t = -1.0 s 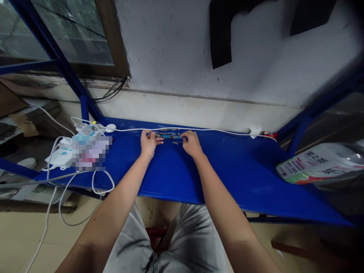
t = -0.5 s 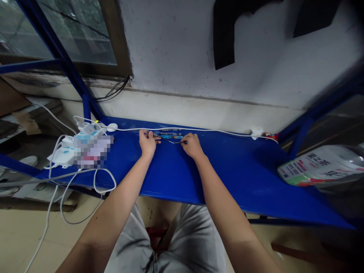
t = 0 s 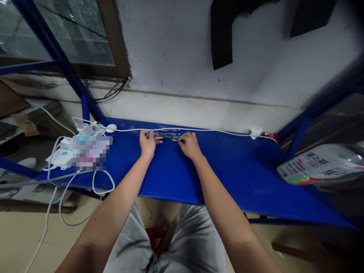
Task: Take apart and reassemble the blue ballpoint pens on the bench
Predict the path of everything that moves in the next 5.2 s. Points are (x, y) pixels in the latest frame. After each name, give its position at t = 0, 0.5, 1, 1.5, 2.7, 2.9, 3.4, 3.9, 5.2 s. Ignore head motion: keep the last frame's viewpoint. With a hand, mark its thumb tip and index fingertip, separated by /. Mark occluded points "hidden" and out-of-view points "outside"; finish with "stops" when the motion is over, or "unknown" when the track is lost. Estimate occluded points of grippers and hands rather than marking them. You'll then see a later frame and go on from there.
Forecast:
dark ballpoint pen: (154, 136) (164, 135) (169, 139) (168, 138) (168, 138) (167, 138) (168, 140) (174, 136) (171, 137)
left hand: (153, 129)/(150, 132) (164, 130)/(162, 131) (169, 131)/(170, 133) (169, 132)/(168, 133) (169, 134)/(167, 133) (170, 135)/(168, 134) (168, 134)/(167, 133) (168, 136)/(166, 135) (155, 126)/(167, 134)
right hand: (180, 141)/(177, 142) (173, 142)/(171, 144) (168, 146)/(168, 146) (169, 145)/(168, 146) (169, 145)/(167, 145) (168, 146)/(167, 146) (168, 147)/(167, 146) (186, 131)/(181, 132) (188, 134)/(186, 134)

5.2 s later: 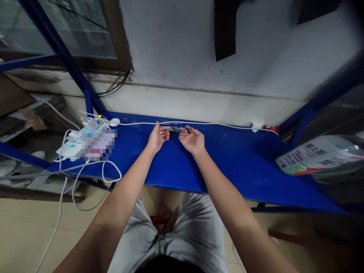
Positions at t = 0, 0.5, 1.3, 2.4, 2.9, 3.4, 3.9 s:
left hand: (157, 119)/(169, 128) (157, 119)/(169, 127) (166, 124)/(166, 127) (163, 127)/(161, 123) (164, 126)/(162, 123) stops

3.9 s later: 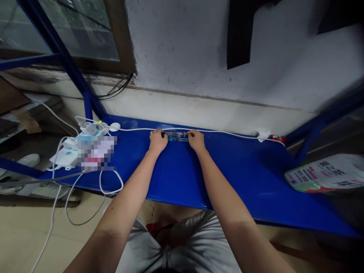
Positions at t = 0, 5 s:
left hand: (164, 134)/(165, 132) (152, 163)/(155, 158)
right hand: (189, 133)/(185, 134) (212, 135)/(208, 137)

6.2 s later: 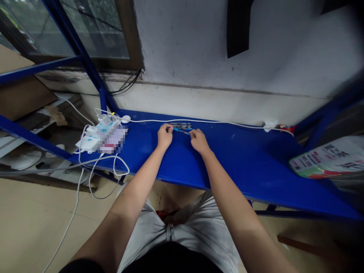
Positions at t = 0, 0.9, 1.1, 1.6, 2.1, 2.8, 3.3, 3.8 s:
blue ballpoint pen: (180, 130) (177, 129) (177, 128) (177, 129) (177, 129) (177, 128) (168, 125) hidden
left hand: (171, 128)/(173, 128) (181, 124)/(179, 126) (181, 123)/(178, 128) (181, 126)/(177, 126) (181, 125)/(176, 126) (182, 126)/(178, 128) (171, 121)/(168, 124) unknown
right hand: (192, 134)/(187, 135) (182, 132)/(183, 137) (181, 132)/(182, 138) (181, 133)/(182, 137) (182, 133)/(184, 135) (183, 133)/(182, 132) (188, 133)/(187, 130) (188, 134)/(189, 133)

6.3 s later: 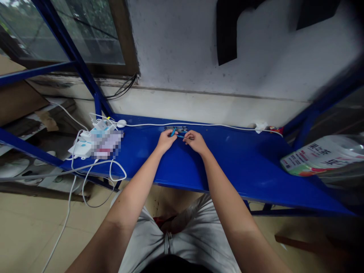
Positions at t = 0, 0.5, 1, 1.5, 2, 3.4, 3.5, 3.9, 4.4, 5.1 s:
thin pen refill: (183, 137) (182, 139) (179, 144) stops
small blue pen section: (190, 138) (191, 139) (186, 141) (189, 138) hidden (192, 138) (192, 138) (190, 138) (187, 137) (180, 138)
left hand: (177, 135)/(178, 134) (174, 137)/(175, 140) (175, 137)/(176, 136) (178, 135)/(179, 134) (172, 122)/(174, 126) (177, 135)/(178, 135) (178, 135)/(179, 135) (182, 135)/(180, 135) (182, 133)/(180, 134) (179, 130)/(175, 137)
right hand: (185, 140)/(185, 138) (188, 141)/(184, 139) (182, 144)/(180, 142) (188, 138)/(183, 137) (175, 140)/(174, 141) (190, 140)/(186, 140) (190, 139)/(185, 139) (190, 138)/(185, 139) (187, 138)/(183, 136) (186, 136)/(183, 138)

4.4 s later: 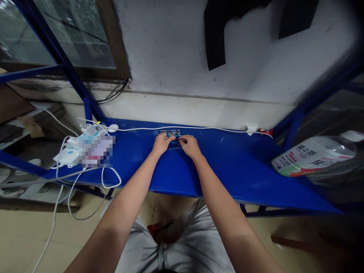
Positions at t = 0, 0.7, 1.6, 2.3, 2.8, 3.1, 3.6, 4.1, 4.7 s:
small blue pen section: (181, 140) (174, 142) stops
left hand: (175, 137)/(174, 138) (173, 134)/(169, 140) (171, 138)/(173, 139) (158, 139)/(162, 139) (162, 140)/(164, 139) (166, 140)/(168, 141) (171, 142)/(172, 143) (172, 142)/(174, 143) (166, 142)/(169, 144)

